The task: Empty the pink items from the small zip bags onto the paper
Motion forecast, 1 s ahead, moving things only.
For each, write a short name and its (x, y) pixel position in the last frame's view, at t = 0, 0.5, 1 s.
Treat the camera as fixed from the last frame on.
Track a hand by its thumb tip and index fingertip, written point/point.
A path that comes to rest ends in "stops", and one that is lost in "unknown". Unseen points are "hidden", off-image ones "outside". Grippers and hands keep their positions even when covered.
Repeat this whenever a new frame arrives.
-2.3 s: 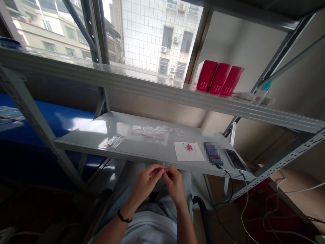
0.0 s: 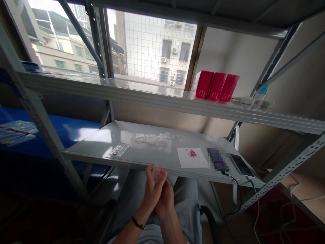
small clear zip bag: (157, 175) (137, 134) (140, 138)
left hand: (165, 173)/(161, 167) (143, 130)/(137, 128) unknown
right hand: (162, 175)/(157, 175) (203, 154)/(199, 164) (189, 147)/(189, 150)

